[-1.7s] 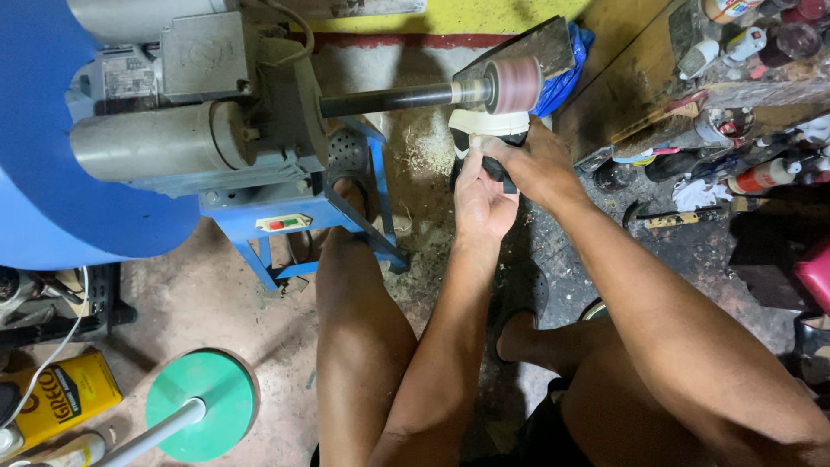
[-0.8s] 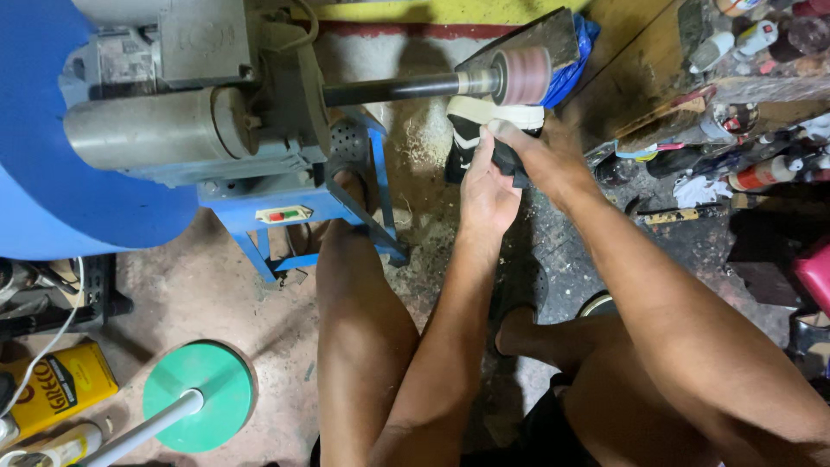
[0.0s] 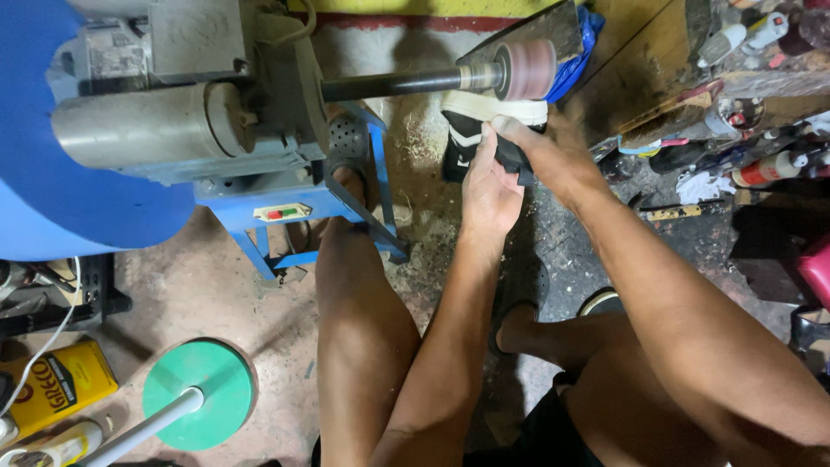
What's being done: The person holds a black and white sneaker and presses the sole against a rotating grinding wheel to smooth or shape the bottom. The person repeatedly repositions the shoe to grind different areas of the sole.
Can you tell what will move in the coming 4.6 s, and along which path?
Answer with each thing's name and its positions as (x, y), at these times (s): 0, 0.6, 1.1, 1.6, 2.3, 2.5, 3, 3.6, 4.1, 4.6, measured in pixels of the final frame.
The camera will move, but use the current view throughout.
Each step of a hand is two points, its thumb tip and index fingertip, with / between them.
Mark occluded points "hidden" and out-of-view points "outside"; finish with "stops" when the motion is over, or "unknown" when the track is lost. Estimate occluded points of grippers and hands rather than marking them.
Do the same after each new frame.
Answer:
left hand: (483, 132)/(502, 118) (482, 127)/(501, 115) (484, 127)/(503, 114) (489, 126)/(508, 122) (481, 130)/(502, 124) (477, 129)/(498, 125) (473, 122)/(495, 117) (478, 121)/(502, 112) (466, 128)/(492, 112) (464, 125)/(491, 110)
right hand: (499, 123)/(514, 110) (496, 112)/(512, 108) (500, 114)/(511, 106) (512, 111)/(507, 110) (512, 121)/(512, 114) (498, 122)/(507, 108) (491, 117)/(522, 101) (499, 117)/(520, 107) (485, 121)/(522, 100) (484, 122)/(516, 99)

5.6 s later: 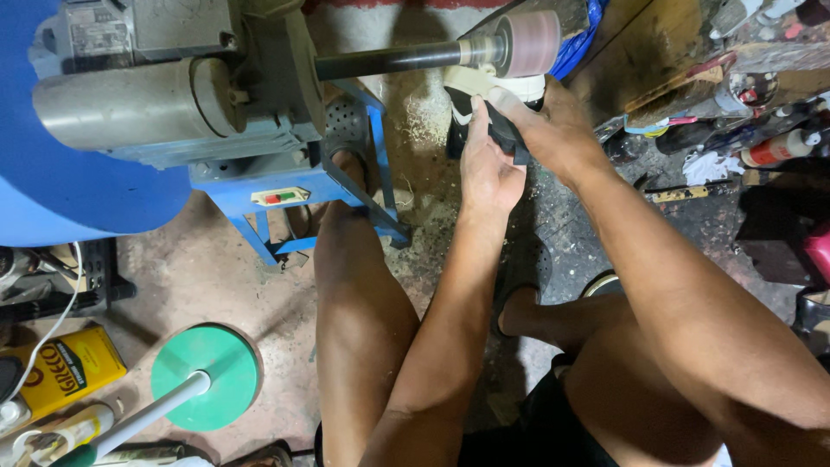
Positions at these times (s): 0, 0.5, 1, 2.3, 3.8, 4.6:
left hand: (474, 107)/(497, 94) (483, 110)/(505, 103) (482, 111)/(488, 113) (500, 111)/(500, 102) (480, 104)/(484, 97) (452, 109)/(452, 98)
right hand: (494, 98)/(504, 87) (499, 106)/(506, 94) (508, 112)/(510, 94) (527, 106)/(529, 84) (542, 97)/(541, 79) (516, 113)/(516, 89)

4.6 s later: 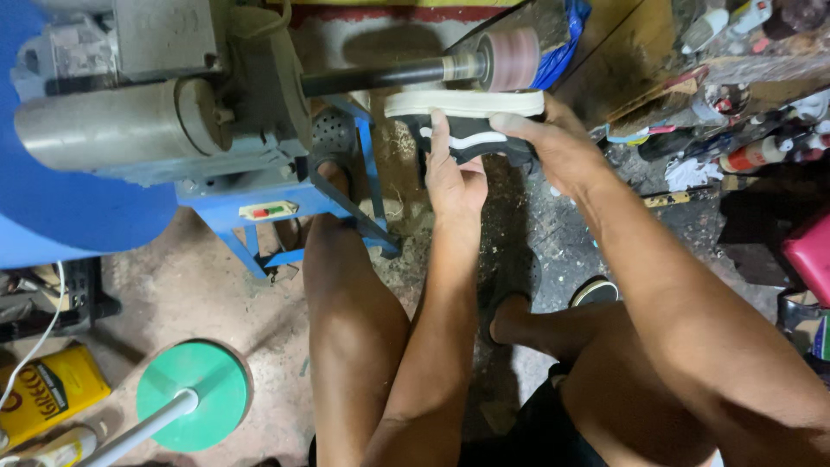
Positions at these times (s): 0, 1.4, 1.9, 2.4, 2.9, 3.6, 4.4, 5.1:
black and white sneaker: (467, 126) (472, 119) (483, 123) (509, 123) (508, 120) (504, 111) (525, 119) (521, 116)
left hand: (436, 118)/(436, 107) (438, 112)/(438, 102) (452, 111)/(452, 103) (475, 114)/(474, 104) (457, 106)/(468, 96) (453, 93)/(468, 83) (472, 103)/(493, 91) (472, 107)/(486, 97)
right hand: (498, 122)/(498, 98) (492, 112)/(494, 98) (512, 112)/(510, 93) (540, 120)/(544, 93) (519, 125)/(540, 100) (507, 119)/(536, 92) (539, 128)/(561, 95) (551, 115)/(556, 83)

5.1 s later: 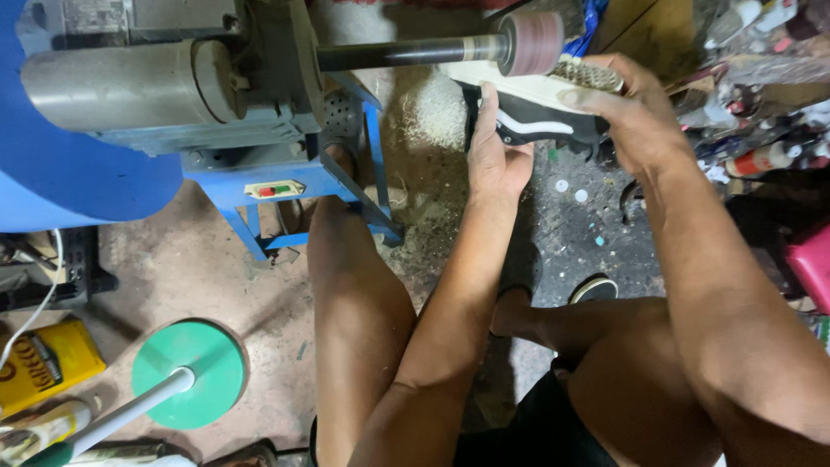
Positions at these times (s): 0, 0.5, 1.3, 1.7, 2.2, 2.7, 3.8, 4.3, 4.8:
black and white sneaker: (537, 104) (545, 106) (524, 102) (527, 102) (549, 108) (563, 117) (548, 105) (549, 109) (539, 106)
left hand: (487, 92)/(500, 84) (495, 97)/(510, 88) (467, 80)/(487, 73) (470, 85)/(491, 76) (493, 95)/(512, 89) (451, 110)/(482, 147) (473, 93)/(457, 71) (471, 96)/(459, 76) (462, 92)/(457, 76)
right hand: (570, 102)/(575, 70) (585, 102)/(589, 66) (536, 96)/(556, 72) (542, 103)/(559, 71) (576, 112)/(591, 75) (617, 106)/(614, 89) (594, 93)/(601, 64) (593, 94)/(598, 66) (585, 87)/(591, 60)

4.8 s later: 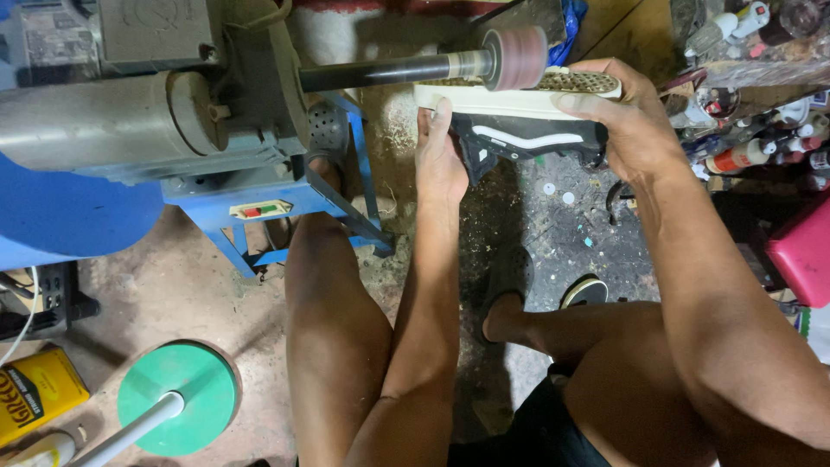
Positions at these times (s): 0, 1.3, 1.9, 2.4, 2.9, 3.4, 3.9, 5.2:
black and white sneaker: (519, 118) (500, 118) (520, 119) (543, 123) (544, 128) (550, 121) (543, 120) (538, 136)
left hand: (443, 106)/(436, 88) (421, 100)/(433, 81) (440, 100)/(445, 85) (461, 104)/(465, 87) (466, 107)/(456, 88) (473, 108)/(452, 88) (468, 105)/(448, 86) (458, 97)/(475, 84)
right hand: (563, 101)/(568, 73) (536, 100)/(543, 77) (561, 103)/(568, 78) (592, 104)/(600, 79) (591, 108)/(594, 86) (606, 108)/(607, 81) (599, 104)/(604, 85) (575, 122)/(602, 94)

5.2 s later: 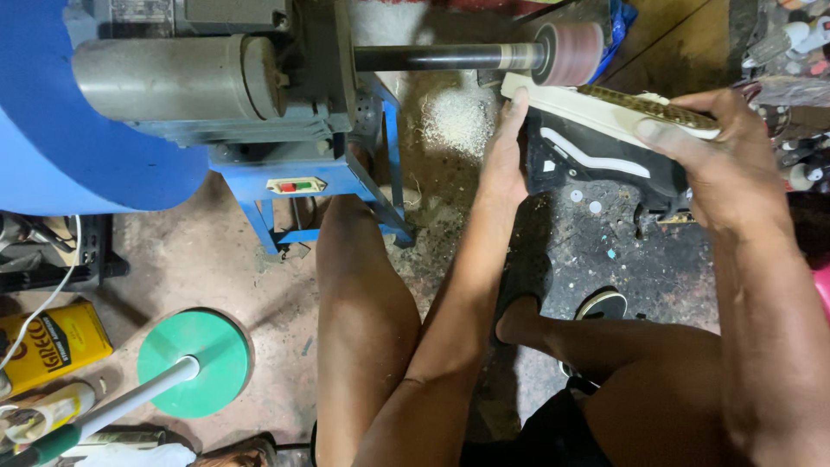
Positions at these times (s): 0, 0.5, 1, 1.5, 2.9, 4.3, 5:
black and white sneaker: (600, 143) (593, 141) (612, 143) (611, 141) (589, 120) (591, 122) (601, 127)
left hand: (520, 95)/(537, 83) (512, 91)/(540, 93) (529, 93)/(540, 81) (542, 112)/(518, 83) (517, 100)/(493, 77) (519, 101)/(492, 78) (529, 104)/(498, 84)
right hand: (647, 132)/(677, 106) (628, 126)/(656, 101) (661, 132)/(684, 106) (675, 137)/(685, 110) (652, 114)/(670, 78) (651, 113)/(665, 75) (660, 119)/(677, 79)

